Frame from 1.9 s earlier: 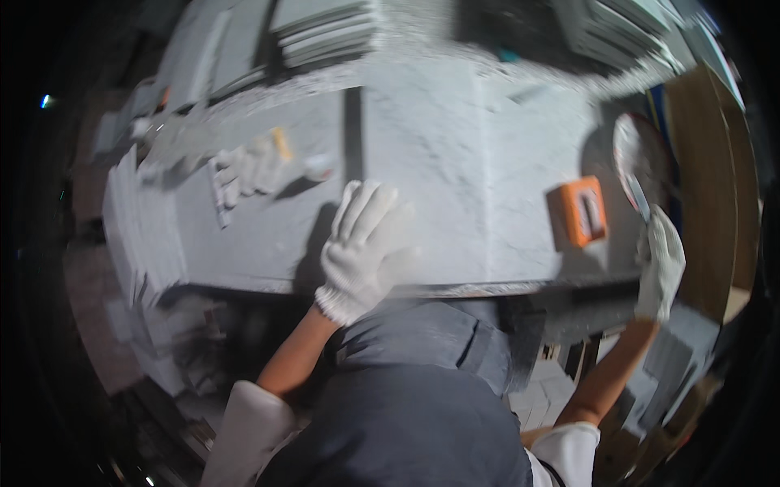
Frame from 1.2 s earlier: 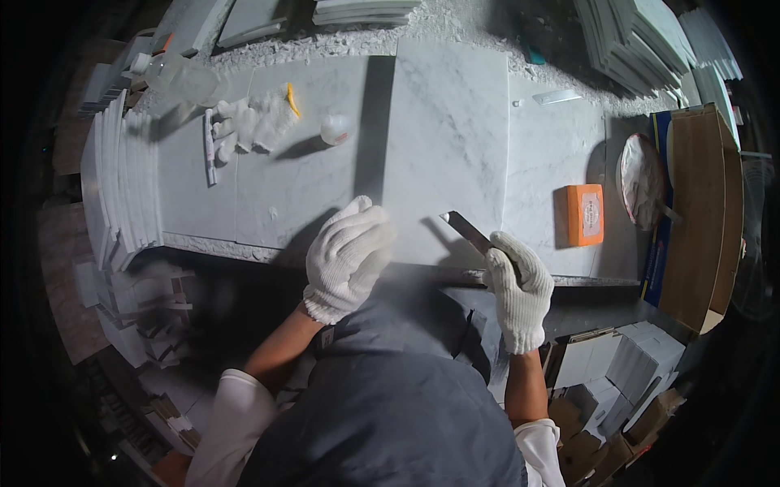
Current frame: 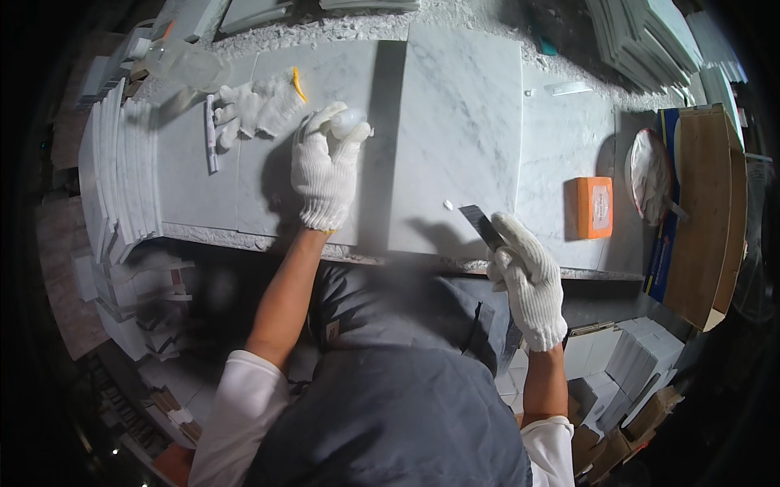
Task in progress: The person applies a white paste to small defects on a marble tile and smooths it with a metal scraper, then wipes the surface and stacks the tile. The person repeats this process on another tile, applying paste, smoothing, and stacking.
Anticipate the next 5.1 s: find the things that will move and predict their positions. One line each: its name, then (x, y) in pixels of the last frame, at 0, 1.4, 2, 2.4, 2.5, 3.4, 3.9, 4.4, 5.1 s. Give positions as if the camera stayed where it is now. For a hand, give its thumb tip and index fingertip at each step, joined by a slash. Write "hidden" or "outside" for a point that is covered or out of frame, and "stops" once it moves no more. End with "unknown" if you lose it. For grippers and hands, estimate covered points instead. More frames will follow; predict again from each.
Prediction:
metal scraper blade: (481, 225) (504, 202) (515, 192) (512, 191) (512, 191) (512, 191) (512, 192) (512, 191) (551, 203)
small translucent glue bottle: (346, 124) (348, 175) (407, 205) (412, 206) (412, 206) (422, 205) (423, 205) (424, 205) (330, 130)
left hand: (363, 129)/(339, 111) (370, 182)/(345, 145) (380, 207)/(392, 181) (378, 201)/(397, 184) stops
right hand: (496, 253)/(496, 217) (510, 234)/(511, 198) (524, 240)/(525, 196) (520, 234)/(522, 194) (520, 236)/(522, 195) (520, 238)/(523, 196) (519, 234)/(524, 195) (520, 236)/(524, 194) (554, 229)/(562, 203)

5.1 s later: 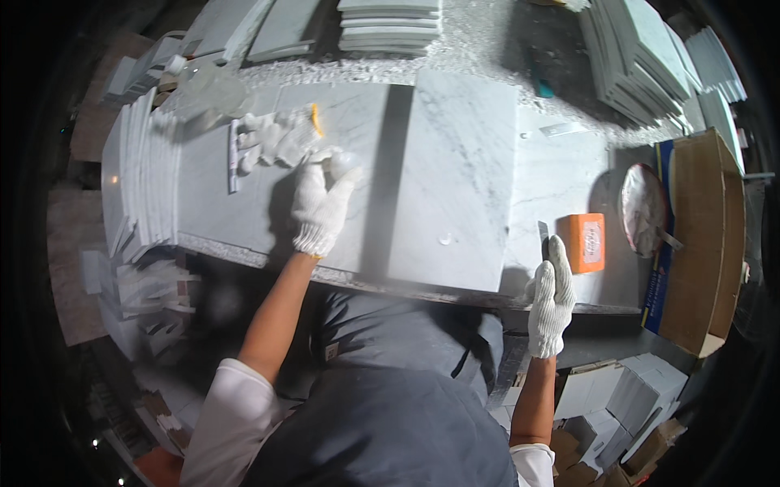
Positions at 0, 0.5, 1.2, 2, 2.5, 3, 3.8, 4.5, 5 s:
metal scraper blade: (545, 240) (635, 228) (627, 217) (633, 218) (514, 253) (468, 243) (520, 243) (576, 238) (576, 246)
left hand: (354, 171)/(333, 153) (342, 194)/(306, 167) (341, 207)/(306, 177) (340, 208)/(313, 181) (426, 262)/(409, 212) (441, 270)/(425, 220) (462, 243)/(455, 178) (462, 292)/(474, 223) (424, 247)/(412, 194)
right hand: (546, 264)/(555, 239) (635, 247)/(647, 228) (629, 233)/(633, 221) (634, 233)/(640, 218) (525, 278)/(528, 247) (482, 267)/(480, 238) (523, 270)/(531, 244) (563, 272)/(560, 242) (564, 272)/(560, 258)

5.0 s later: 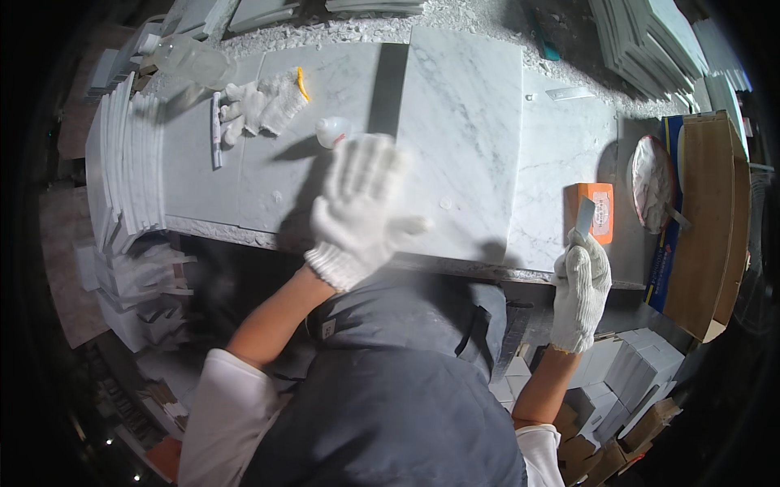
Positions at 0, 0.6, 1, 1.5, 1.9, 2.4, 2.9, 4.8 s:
metal scraper blade: (585, 217) (458, 200) (461, 202) (447, 192) (415, 210) (545, 214) (543, 206) (492, 205)
left hand: (423, 216)/(409, 158) (406, 246)/(377, 185) (423, 258)/(397, 195) (422, 258)/(395, 195) (423, 257)/(397, 198) (435, 237)/(421, 178) (376, 191)/(430, 182) (436, 298)/(443, 281)
right hand: (573, 245)/(568, 229) (476, 241)/(479, 204) (462, 239)/(472, 200) (453, 233)/(461, 195) (453, 249)/(437, 203) (538, 249)/(555, 221) (537, 242)/(551, 216) (513, 245)/(511, 211)

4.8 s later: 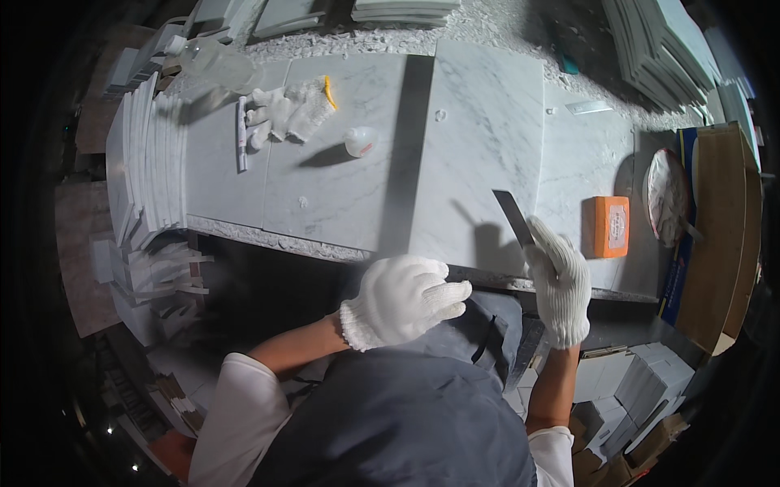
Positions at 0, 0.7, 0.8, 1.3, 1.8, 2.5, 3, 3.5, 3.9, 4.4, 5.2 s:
metal scraper blade: (513, 217) (468, 201) (471, 193) (464, 217) (461, 201) (459, 297) (460, 339) (487, 283) (511, 241) (595, 233) (662, 226)
left hand: (457, 306)/(464, 289) (457, 321)/(465, 303) (457, 320)/(465, 302) (463, 331)/(471, 315) (463, 342)/(473, 325) (428, 302)/(432, 287) (462, 261)/(470, 213) (473, 270)/(477, 244) (450, 290)/(446, 264) (457, 264)/(460, 260) (251, 162)/(235, 157)
right hand: (532, 256)/(530, 223) (506, 235)/(487, 203) (507, 232)/(487, 202) (498, 243)/(476, 217) (502, 226)/(475, 202) (494, 309)/(473, 286) (477, 332)/(472, 318) (510, 299)/(503, 280) (521, 276)/(524, 248) (480, 285)/(479, 254) (673, 230)/(679, 226)

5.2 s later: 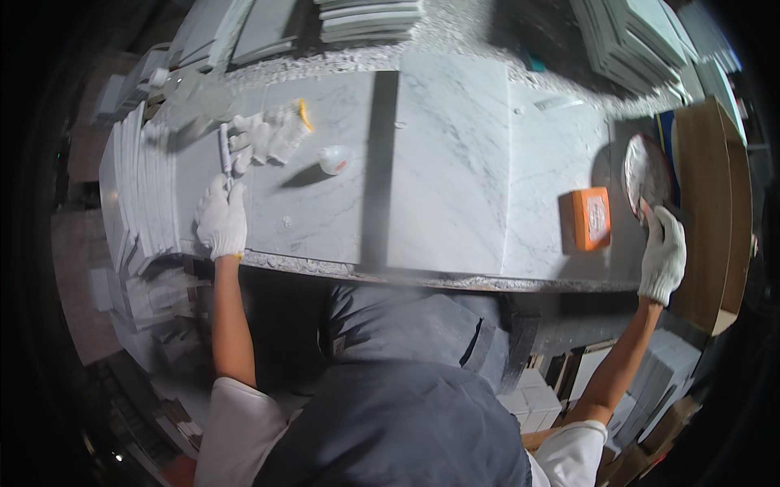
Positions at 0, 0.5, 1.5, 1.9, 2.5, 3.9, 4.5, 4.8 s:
white marker pen: (225, 155) (222, 171) (498, 292) (528, 313) (512, 265) (536, 277) (532, 296) (515, 303)
left hand: (238, 186)/(222, 181) (230, 199)/(222, 196) (442, 331)/(434, 305) (460, 351)/(453, 330) (441, 310)/(429, 284) (442, 279)/(441, 251) (439, 292)/(431, 256) (439, 301)/(433, 266)
right hand: (657, 215)/(663, 209) (589, 243)/(599, 219) (461, 301)/(464, 286) (480, 323)/(495, 300) (477, 258)/(483, 233) (511, 266)/(519, 244) (507, 295)/(504, 267) (485, 306)/(482, 279)

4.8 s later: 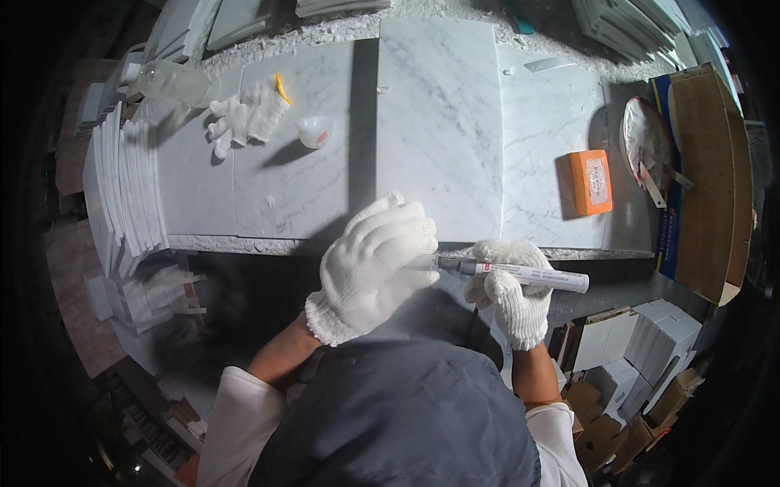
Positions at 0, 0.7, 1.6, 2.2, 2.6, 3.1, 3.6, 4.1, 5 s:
white marker pen: (517, 273) (460, 259) (278, 165) stops
white marble tile: (440, 129) (440, 129) (440, 129) (440, 129) (433, 128) (435, 119) outside outside outside
left hand: (435, 274)/(426, 237) (380, 285)/(370, 254) (277, 232)/(248, 211) (367, 206)/(360, 183) (385, 185)/(361, 161) (401, 144)/(407, 138) (425, 151)/(410, 100) (470, 198)/(467, 152) (465, 196)/(471, 161)
right hand: (485, 277)/(480, 248) (394, 272)/(388, 251) (380, 117)/(397, 57) (498, 230)/(514, 199) (459, 234)/(497, 192) (496, 205)/(516, 164) (544, 49)/(531, 54) outside outside

